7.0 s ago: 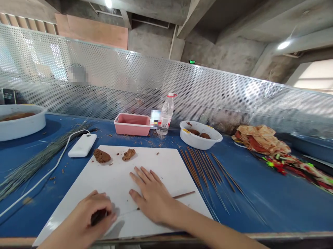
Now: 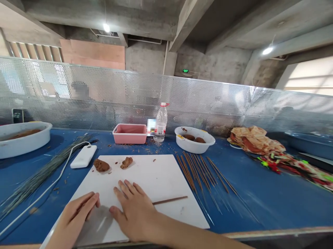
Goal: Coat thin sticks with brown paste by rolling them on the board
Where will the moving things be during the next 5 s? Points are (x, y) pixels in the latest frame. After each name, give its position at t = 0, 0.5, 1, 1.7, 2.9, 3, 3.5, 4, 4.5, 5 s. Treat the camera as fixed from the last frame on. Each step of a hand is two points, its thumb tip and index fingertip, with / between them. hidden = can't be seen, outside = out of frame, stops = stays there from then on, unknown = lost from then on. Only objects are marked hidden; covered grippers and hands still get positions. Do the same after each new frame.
right hand: (109, 209)/(113, 188) (126, 204)/(127, 184) (124, 197)/(126, 180) (123, 204)/(125, 185) (128, 197)/(129, 179) (127, 202)/(127, 183) (132, 203)/(131, 185) (129, 190)/(132, 175) (127, 185)/(132, 172) (111, 201)/(117, 183)

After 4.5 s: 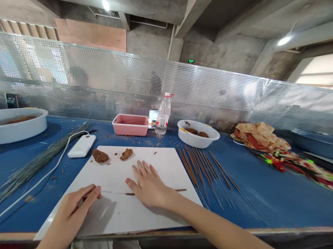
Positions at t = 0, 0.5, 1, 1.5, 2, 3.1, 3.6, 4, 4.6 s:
thin stick coated with brown paste: (145, 193) (150, 195) (143, 195) (143, 187) (142, 195) (141, 199) (142, 193) (146, 195) (140, 190)
right hand: (127, 176)/(132, 163) (109, 193)/(116, 174) (137, 188)/(136, 171) (134, 179)/(135, 165) (138, 174)/(139, 168) (135, 185)/(134, 173) (128, 185)/(131, 168) (114, 192)/(125, 171) (118, 173)/(119, 169)

